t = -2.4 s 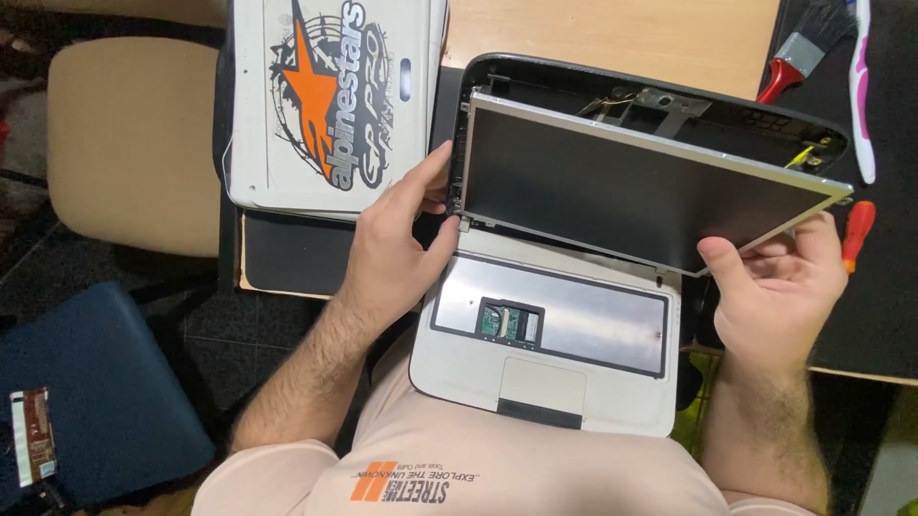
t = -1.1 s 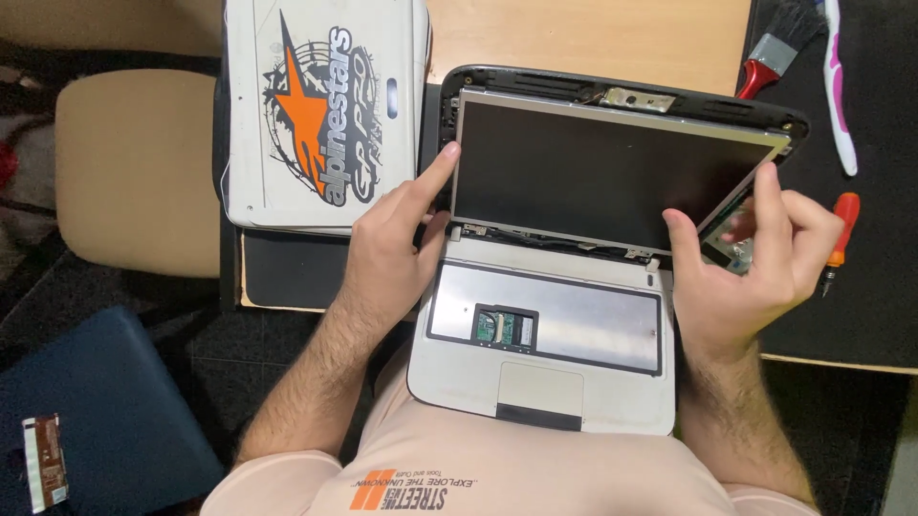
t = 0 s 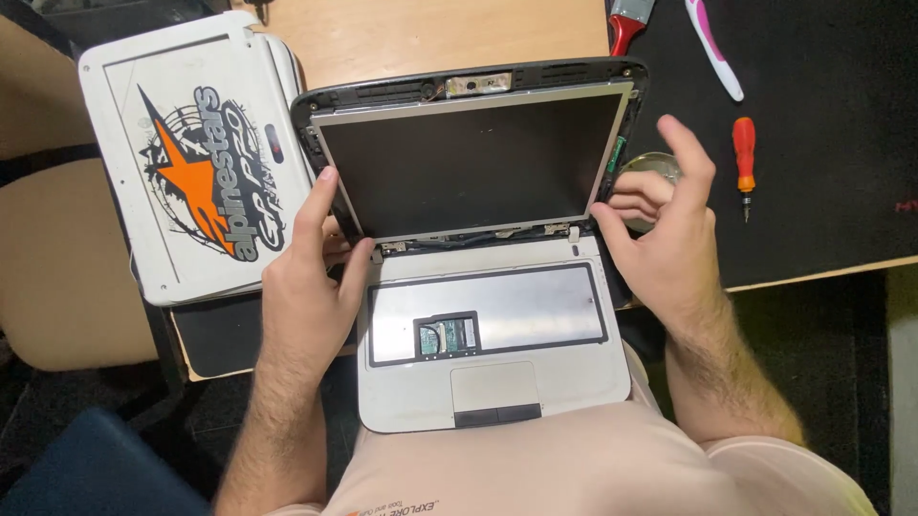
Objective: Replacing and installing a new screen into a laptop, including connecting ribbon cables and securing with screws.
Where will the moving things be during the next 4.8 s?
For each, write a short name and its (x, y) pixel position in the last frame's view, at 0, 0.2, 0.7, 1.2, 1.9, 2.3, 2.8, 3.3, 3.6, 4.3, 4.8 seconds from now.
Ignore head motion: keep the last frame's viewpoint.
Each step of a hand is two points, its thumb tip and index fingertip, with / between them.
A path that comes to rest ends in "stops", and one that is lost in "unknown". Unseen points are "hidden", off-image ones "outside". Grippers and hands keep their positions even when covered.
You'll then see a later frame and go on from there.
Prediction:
white laptop with open black lid: (480, 251) (480, 251) (479, 254) (481, 268) (483, 303) (488, 327) (493, 334) stops
silver-framed LCD screen panel: (475, 165) (476, 166) (479, 169) (480, 164) (474, 205) (477, 227) (484, 241) (478, 239) stops
left hand: (366, 248)/(329, 174) (371, 246)/(326, 175) (370, 247)/(333, 179) (364, 257)/(327, 181) (369, 293)/(338, 218) (375, 315)/(347, 232) (387, 319)/(365, 241) (384, 319)/(373, 244) (407, 319)/(410, 322) (409, 321)/(419, 327) (436, 323)/(451, 322)
right hand: (599, 210)/(655, 132) (588, 221)/(660, 120) (584, 219)/(625, 126) (597, 224)/(630, 114) (583, 259)/(601, 160) (591, 285)/(599, 183) (588, 297)/(575, 214) (577, 293)/(553, 247) (531, 314)/(488, 317) (514, 314)/(496, 319) (522, 321)/(511, 319)

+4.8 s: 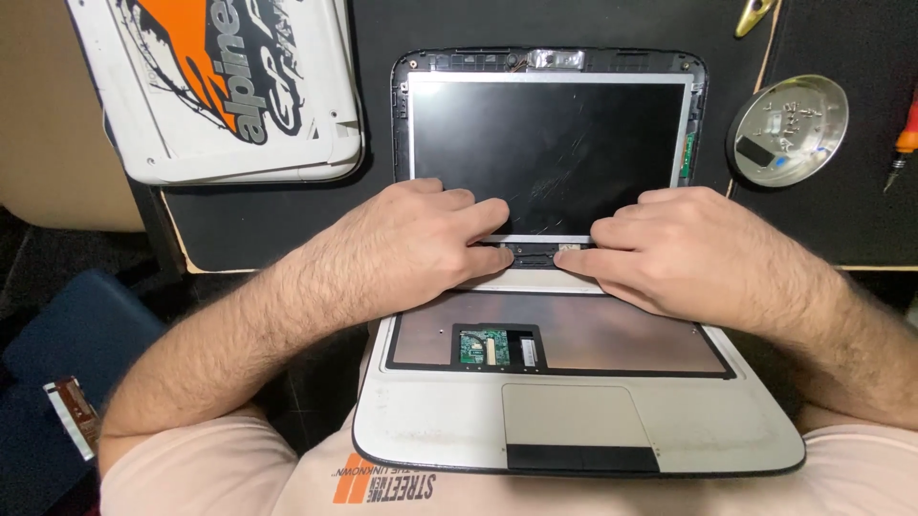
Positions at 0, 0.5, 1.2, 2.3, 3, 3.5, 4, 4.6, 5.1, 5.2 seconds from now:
red and orange screwdriver: (907, 139) (907, 139) (907, 139) (907, 139) outside outside outside outside outside (868, 93)
tiny silver screw: hidden hidden hidden hidden hidden hidden hidden hidden (795, 104) (727, 119)
left hand: (481, 252)/(498, 253) (502, 256)/(523, 255) (461, 250)/(468, 243) (395, 280)/(381, 252) (545, 231)/(540, 230) (637, 192)/(666, 138) (635, 190)/(665, 136) (634, 183)/(664, 135) (640, 174)/(665, 132) (646, 158)/(666, 122)
right hand: (586, 267)/(572, 261) (590, 277)/(577, 268) (667, 307)/(657, 295) (686, 355)/(668, 337) (913, 116)/outside outside (897, 83)/outside outside (882, 88)/outside (833, 91)/outside

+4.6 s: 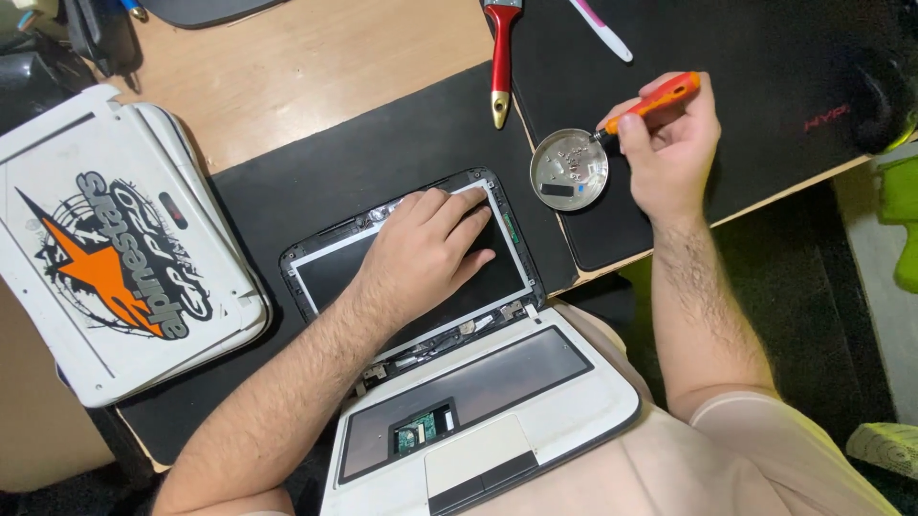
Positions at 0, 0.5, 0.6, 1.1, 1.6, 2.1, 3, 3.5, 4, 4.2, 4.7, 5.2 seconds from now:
red and orange screwdriver: (648, 105) (601, 130) (561, 149) (518, 168) (520, 175) (519, 181) (519, 189) (528, 164) (524, 163) (524, 162) (505, 161) (493, 162)
tiny silver screw: hidden (542, 164) (500, 192) (471, 207) (469, 206) (470, 207) (469, 209) (490, 186) (489, 187) (492, 186) hidden hidden
left hand: (487, 250)/(483, 212) (485, 242)/(481, 210) (480, 231)/(477, 204) (464, 209)/(462, 206) (465, 212)/(460, 209) (465, 211)/(460, 209) (465, 211)/(462, 208) (491, 241)/(481, 205) (494, 245)/(483, 208) (497, 249)/(484, 208) stops
right hand: (627, 114)/(644, 96) (583, 137)/(611, 106) (545, 154)/(577, 112) (497, 181)/(523, 134) (497, 186)/(527, 140) (499, 192)/(528, 148) (499, 197)/(531, 154) (513, 172)/(538, 133) (513, 169)/(532, 130) (514, 169)/(527, 130) (495, 166)/(494, 121) (482, 168)/(483, 140)

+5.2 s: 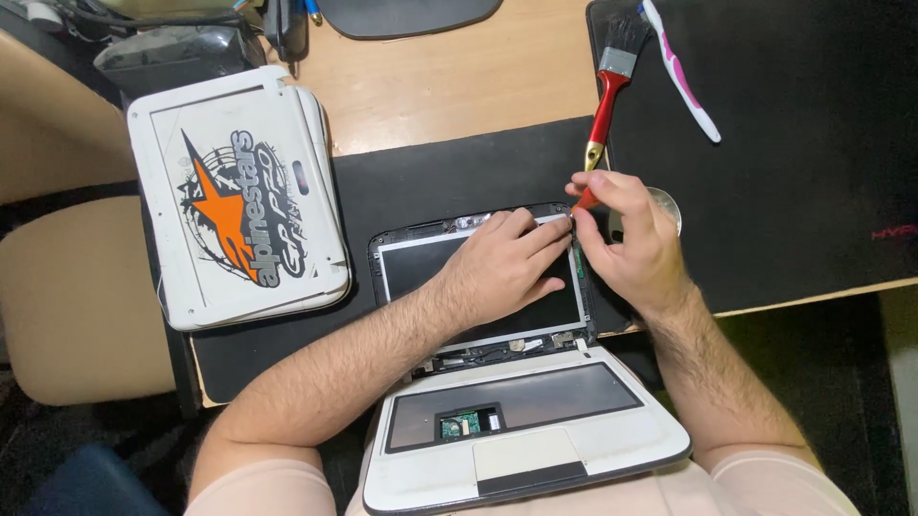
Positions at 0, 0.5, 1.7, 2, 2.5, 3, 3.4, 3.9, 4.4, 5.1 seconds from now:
red and orange screwdriver: (588, 199) (593, 203) (592, 206) (587, 208) (591, 208) (714, 190) (701, 196) (691, 196) (497, 254) (379, 306)
tiny silver screw: hidden hidden hidden hidden hidden hidden hidden (632, 201) (466, 318) (379, 361)
left hand: (563, 283)/(559, 242) (563, 282)/(560, 241) (561, 283)/(559, 241) (562, 283)/(559, 240) (561, 282)/(559, 240) (557, 281)/(570, 240) (557, 281)/(566, 238) (518, 256)/(514, 250) (357, 337)/(357, 340) (371, 371)/(376, 369)
right hand: (572, 203)/(585, 179) (581, 200)/(603, 185) (578, 207)/(600, 191) (573, 210)/(594, 197) (576, 211)/(603, 197) (686, 192)/(755, 160) (683, 193)/(758, 168) (667, 197)/(732, 177) (496, 262)/(519, 210) (381, 330)/(367, 280)

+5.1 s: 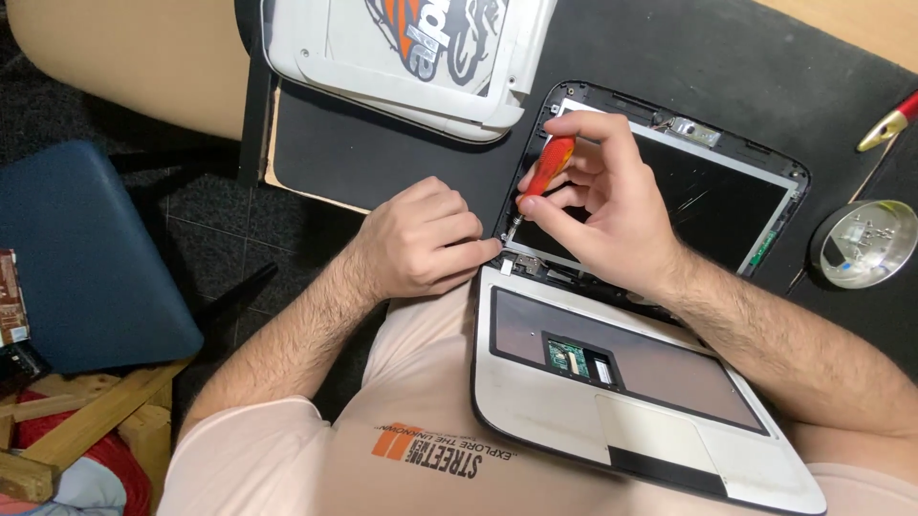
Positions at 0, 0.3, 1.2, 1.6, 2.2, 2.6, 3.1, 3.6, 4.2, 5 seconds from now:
red and orange screwdriver: (542, 175) (541, 174) (512, 273) (504, 257) (508, 258) (504, 259) (499, 260) (502, 262) (504, 263) (560, 260)
left hand: (491, 245)/(493, 244) (492, 244)/(497, 246) (494, 266)/(470, 256) (502, 265)/(466, 258) (503, 263)/(473, 255) (506, 266)/(471, 256) (501, 264)/(467, 254) (507, 262)/(477, 253) (505, 261)/(474, 254) (506, 271)/(481, 259)
right hand: (524, 204)/(551, 135) (525, 202)/(551, 133) (505, 281)/(484, 276) (500, 277)/(482, 273) (492, 277)/(480, 271) (497, 277)/(486, 272) (494, 276)/(483, 270) (490, 276)/(484, 272) (499, 276)/(489, 270) (574, 295)/(540, 280)

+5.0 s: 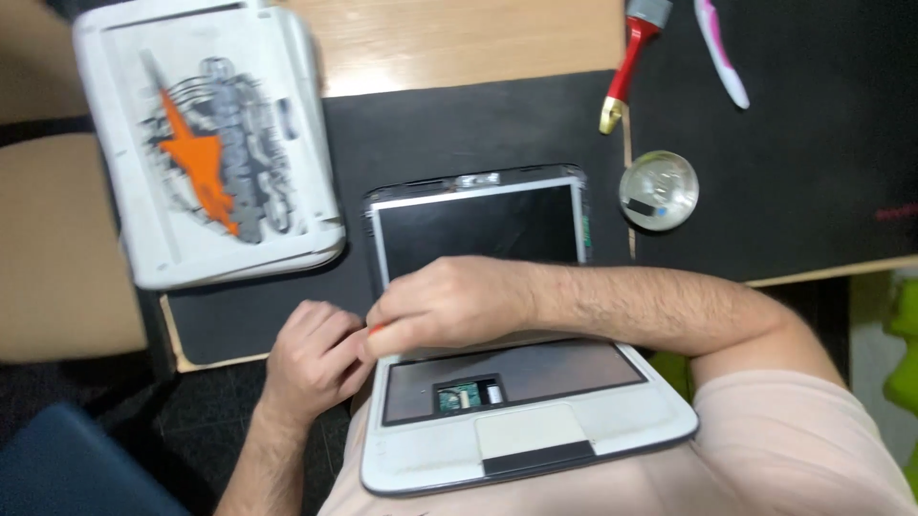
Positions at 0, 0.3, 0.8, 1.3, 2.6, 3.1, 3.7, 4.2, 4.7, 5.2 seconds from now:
red and orange screwdriver: (377, 328) (629, 196) (765, 166) (754, 167) (669, 236) (669, 243) (673, 246) (653, 256) stops
tiny silver screw: hidden hidden hidden hidden (603, 266) (601, 268) (601, 270) (593, 288) stops
left hand: (376, 351)/(365, 349) (379, 338)/(387, 327) (384, 338)/(372, 289) (389, 333)/(377, 288) (597, 267)/(587, 265) (595, 269)/(587, 265) (592, 273)/(585, 262) (579, 295)/(571, 291) (582, 294)/(575, 292) (585, 295)/(580, 295)
right hand: (399, 349)/(370, 350) (582, 225)/(601, 211) (742, 165)/(816, 144) (731, 167)/(799, 148) (649, 235)/(712, 203) (642, 244)/(713, 213) (648, 246)/(716, 216) (629, 263)/(684, 225) stops

